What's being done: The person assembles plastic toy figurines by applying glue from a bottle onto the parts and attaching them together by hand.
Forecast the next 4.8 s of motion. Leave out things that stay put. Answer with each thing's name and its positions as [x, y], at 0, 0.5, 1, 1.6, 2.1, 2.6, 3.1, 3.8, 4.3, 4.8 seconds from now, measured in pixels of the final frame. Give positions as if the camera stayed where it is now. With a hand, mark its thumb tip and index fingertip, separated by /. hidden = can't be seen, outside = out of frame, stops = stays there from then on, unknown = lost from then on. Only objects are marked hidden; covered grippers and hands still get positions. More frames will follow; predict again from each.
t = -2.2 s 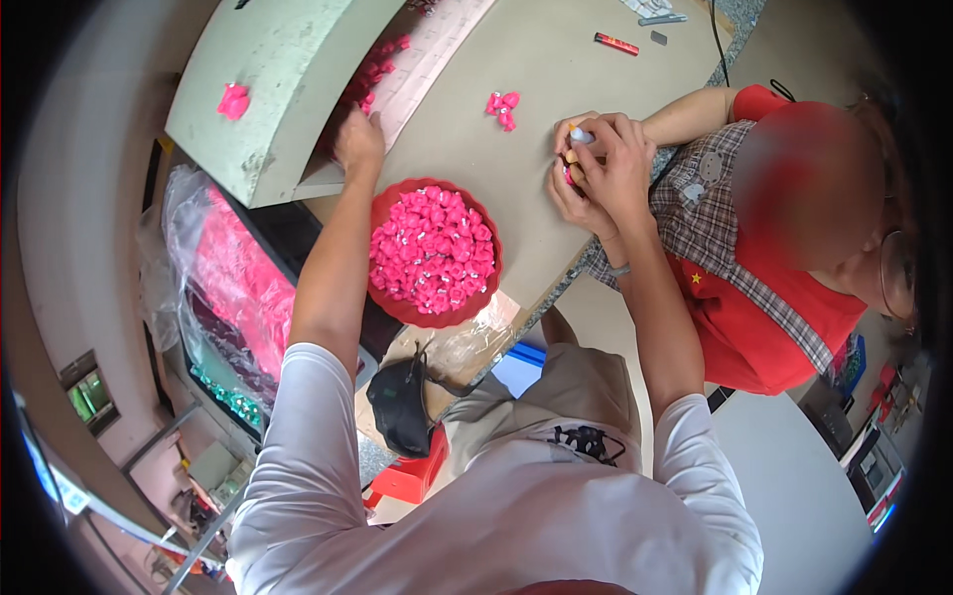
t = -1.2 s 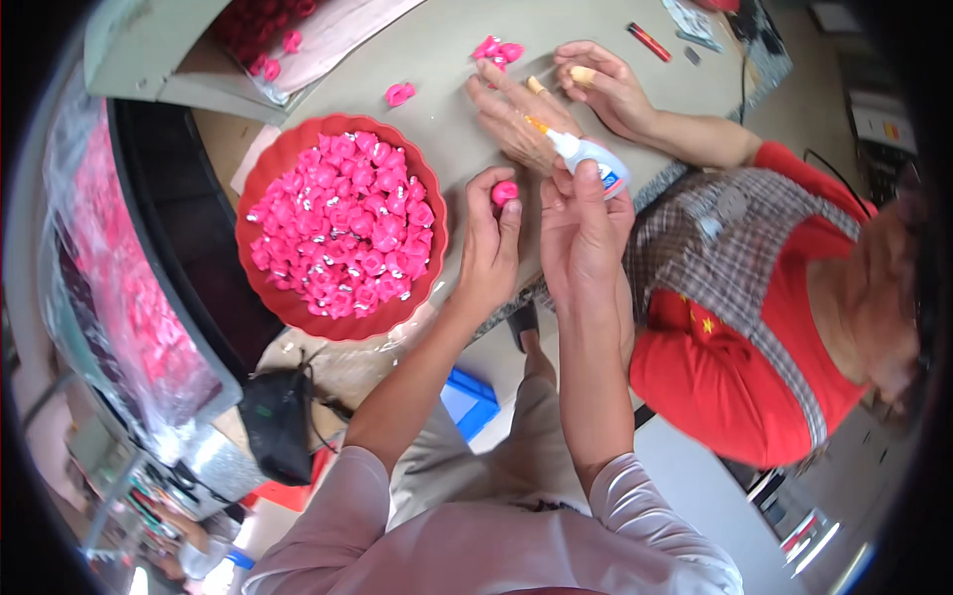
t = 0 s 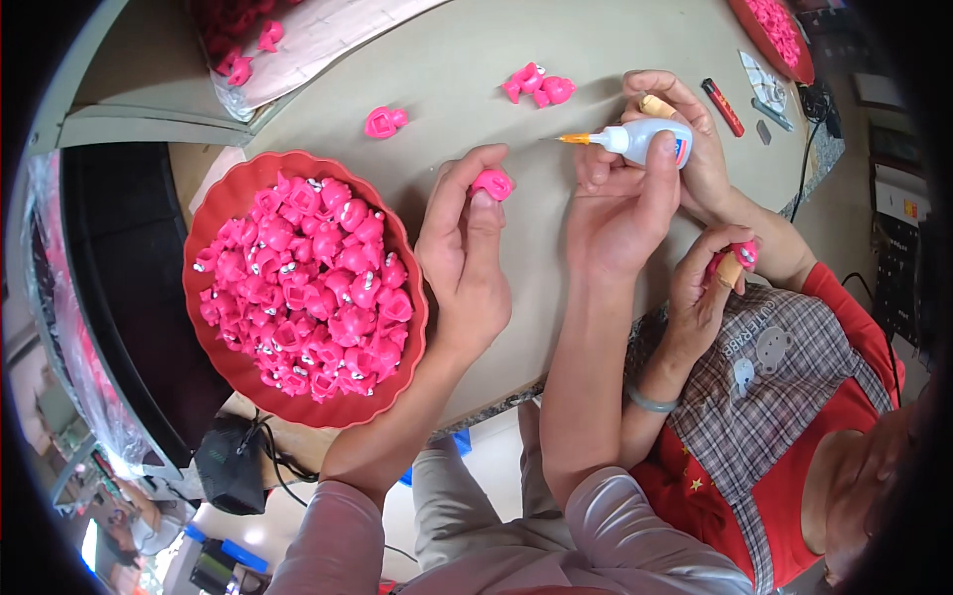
white glue bottle with orange nozzle: [648, 143] [621, 151] [608, 152] [608, 144] [599, 141] [606, 142] [610, 141] [614, 144] [610, 145] [609, 135]
hollow pink figurine body: [493, 186] [471, 192] [468, 186] [475, 180] [469, 180] [475, 182] [477, 182] [480, 182] [473, 180] [475, 175]
left hand: [496, 190]/[494, 147] [490, 202]/[470, 157] [487, 199]/[467, 157] [496, 197]/[477, 148] stops
right hand: [768, 78]/[754, 64] [632, 108]/[604, 88] [632, 108]/[603, 88] [730, 142]/[681, 103] [614, 118]/[583, 109] [619, 137]/[588, 130] [623, 137]/[597, 126] [627, 137]/[595, 128] [622, 133]/[590, 128] [618, 122]/[591, 119]

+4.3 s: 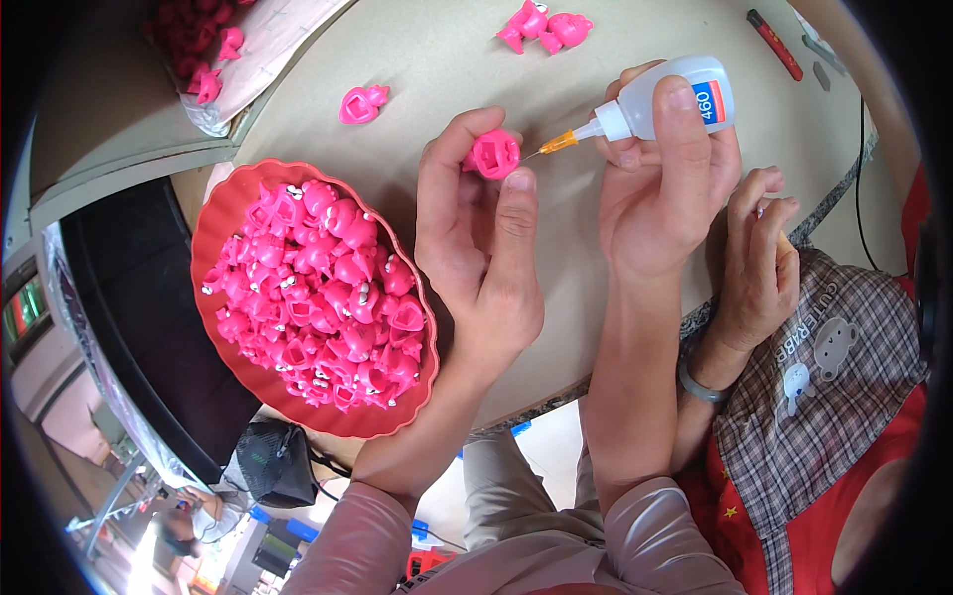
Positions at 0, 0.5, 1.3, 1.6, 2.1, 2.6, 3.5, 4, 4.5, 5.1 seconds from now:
white glue bottle with orange nozzle: [670, 101] [668, 87] [667, 96] [660, 109] [664, 115] [719, 131] [641, 118] [639, 127] stops
hollow pink figurine body: [494, 155] [495, 150] [495, 158] [495, 160] [493, 163] [505, 170] [531, 180] [529, 164] [546, 164] [561, 243]
right hand: [685, 85]/[641, 77] [678, 70]/[641, 66] [676, 83]/[642, 73] [667, 95]/[635, 82] [665, 101]/[647, 91] [741, 121]/[702, 101] [625, 136]/[693, 85] unknown

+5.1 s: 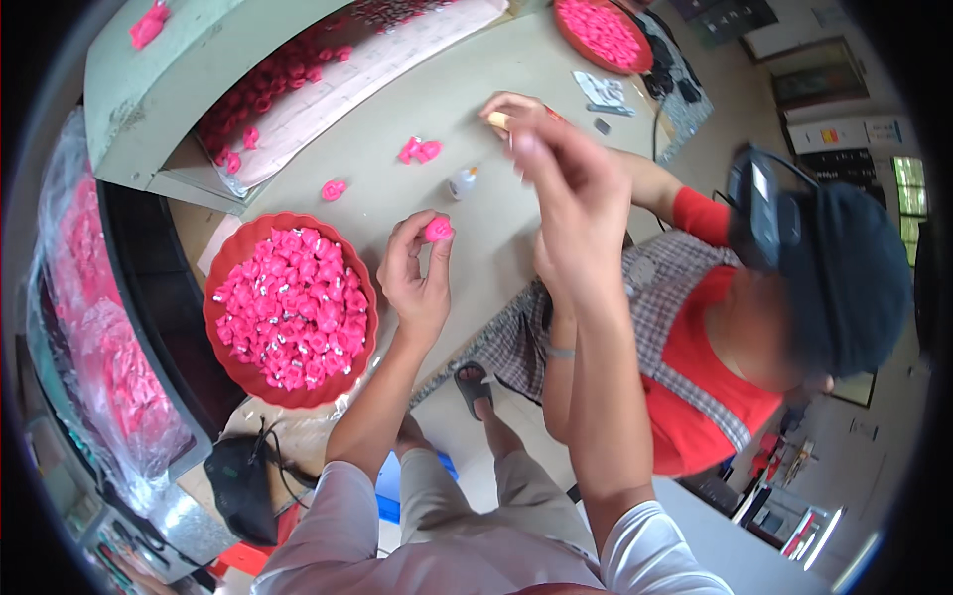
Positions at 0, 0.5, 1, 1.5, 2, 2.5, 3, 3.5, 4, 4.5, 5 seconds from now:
hollow pink figurine body: [438, 231] outside outside outside hidden hidden hidden hidden hidden hidden outside
left hand: [446, 234]/[431, 210] outside/[541, 584] outside unknown
right hand: [518, 141]/[514, 120] outside outside outside unknown

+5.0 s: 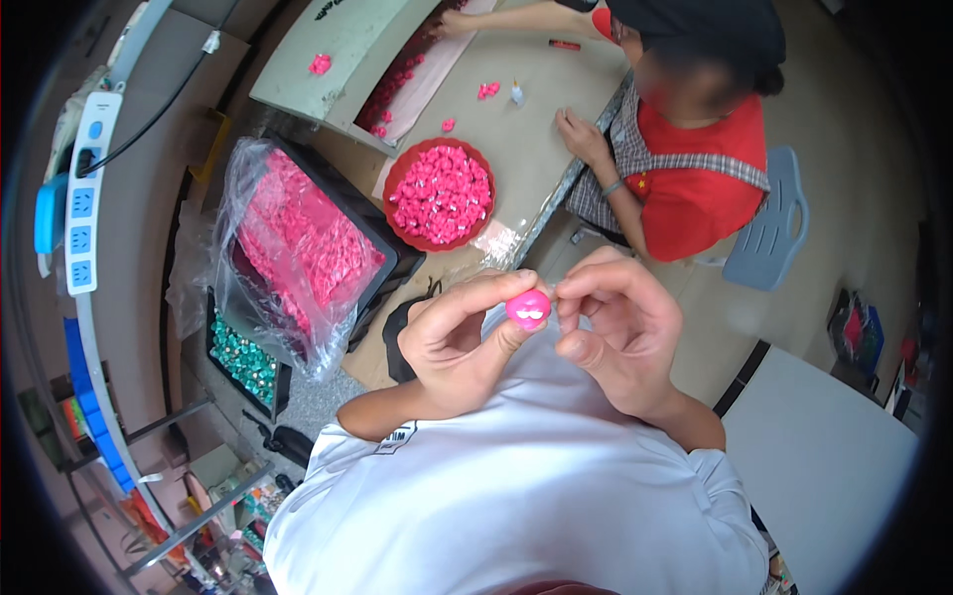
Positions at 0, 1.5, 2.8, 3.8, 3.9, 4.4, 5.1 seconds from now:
hollow pink figurine body: [529, 309] [496, 365] [440, 357] [464, 272] [456, 284] hidden hidden
left hand: [538, 325]/[527, 282] [510, 360]/[487, 338] [455, 337]/[432, 338] [466, 280]/[468, 266] [463, 283]/[467, 279] [454, 251]/[460, 253] [445, 250]/[437, 247]
right hand: [554, 349]/[568, 288] [484, 391]/[502, 334] [452, 376]/[452, 339] [486, 231]/[480, 222] [447, 202]/[435, 187] [427, 215]/[402, 190] [419, 209]/[405, 194]

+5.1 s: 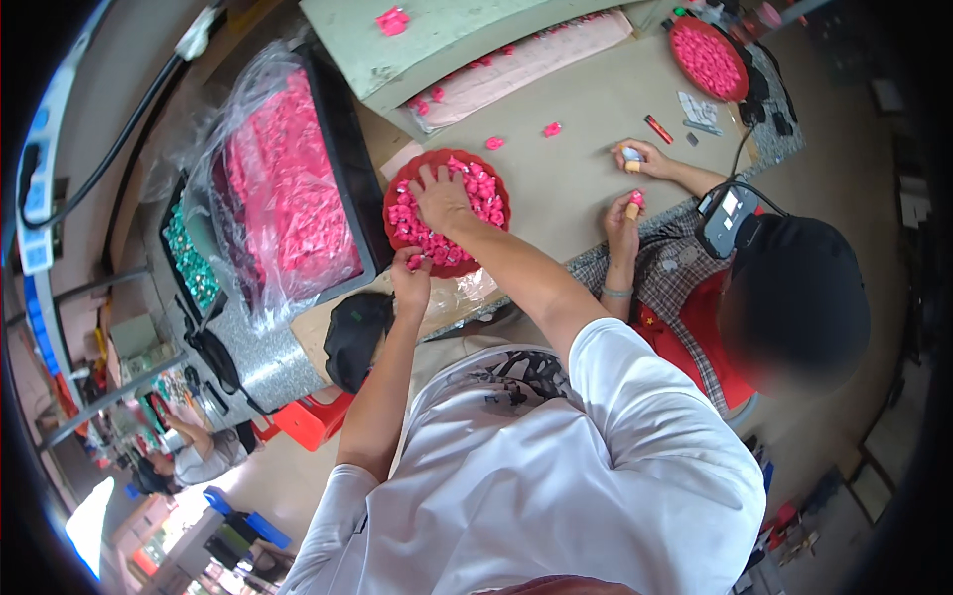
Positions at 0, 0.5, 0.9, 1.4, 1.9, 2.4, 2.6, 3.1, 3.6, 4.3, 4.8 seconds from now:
handful of pink figurines: hidden [418, 193] [419, 202] [413, 258] [411, 309] [384, 392] [393, 406] [360, 411] [352, 414] [360, 406] [356, 404]
pink figurine with white eyes: hidden hidden hidden hidden [424, 285] [426, 360] [433, 380] [411, 413] [403, 408] [411, 397] [401, 398]
left hand: [428, 258]/[422, 250] [423, 248]/[421, 229] [389, 224]/[417, 213] [402, 227]/[425, 217] [395, 267]/[413, 260] [395, 359]/[409, 348] [404, 377]/[427, 348] [405, 424]/[401, 369] [409, 422]/[381, 370] [417, 414]/[396, 367] [406, 412]/[399, 368]
right hand: [424, 204]/[419, 180] [418, 184]/[417, 177] [420, 217]/[421, 196] [410, 279]/[406, 251] [425, 297]/[418, 265] [434, 375]/[427, 326] [448, 387]/[440, 351] [433, 447]/[402, 400] [423, 424]/[383, 400] [434, 413]/[385, 371] [429, 422]/[379, 364]

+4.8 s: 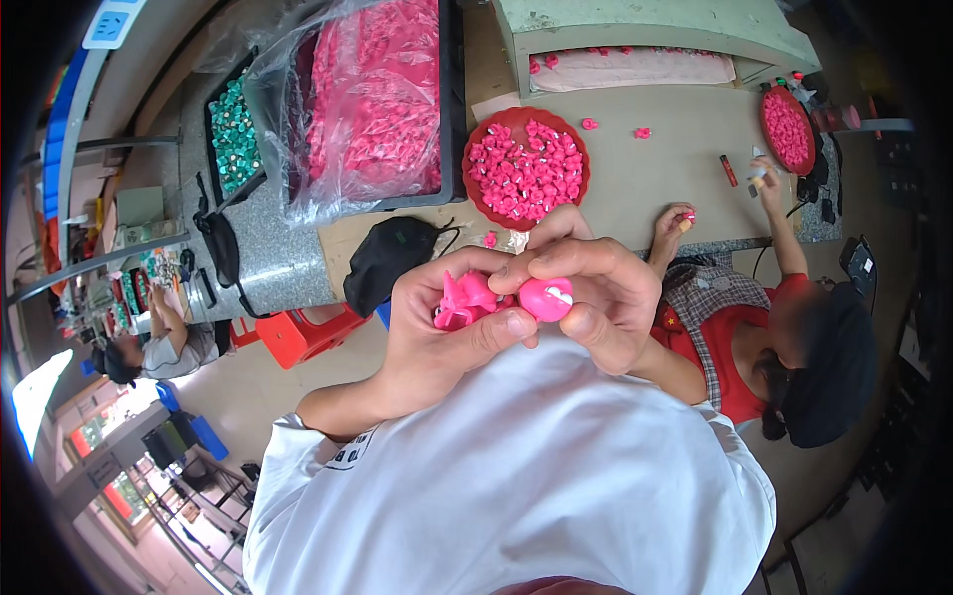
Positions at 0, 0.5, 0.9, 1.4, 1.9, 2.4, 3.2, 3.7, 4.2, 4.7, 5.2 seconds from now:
handful of pink figurines: [468, 300] [465, 293] [464, 306] [456, 292] [457, 327] [459, 335] [463, 348] [481, 313] [487, 263] [464, 309] [465, 322]
pink figurine with white eyes: [545, 297] [539, 281] [602, 269] [592, 271] [575, 281] [593, 306] [585, 303] [564, 291] hidden hidden hidden
pink figurine with white eyes: hidden hidden [489, 291] [518, 271] [527, 300] [530, 317] [534, 323] [539, 287] [599, 251] [576, 294] [577, 305]
pink figurine with white eyes: hidden hidden hidden hidden hidden hidden hidden hidden [498, 262] [525, 289] [530, 300]
left hand: [528, 318]/[527, 274] [507, 301]/[524, 266] [514, 294]/[518, 271] [517, 294]/[508, 248] [525, 322]/[512, 269] [530, 340]/[525, 281] [533, 337]/[522, 286] [536, 311]/[528, 261] [476, 250]/[503, 228] [535, 316]/[507, 284] [541, 332]/[505, 307]
right hand: [567, 328]/[530, 257] [574, 300]/[537, 233] [546, 304]/[543, 246] [530, 283]/[526, 250] [526, 302]/[519, 272] [535, 316]/[534, 284] [531, 319]/[525, 290] [519, 315]/[510, 248] [559, 256]/[550, 229] [514, 311]/[509, 258] [516, 330]/[515, 273]

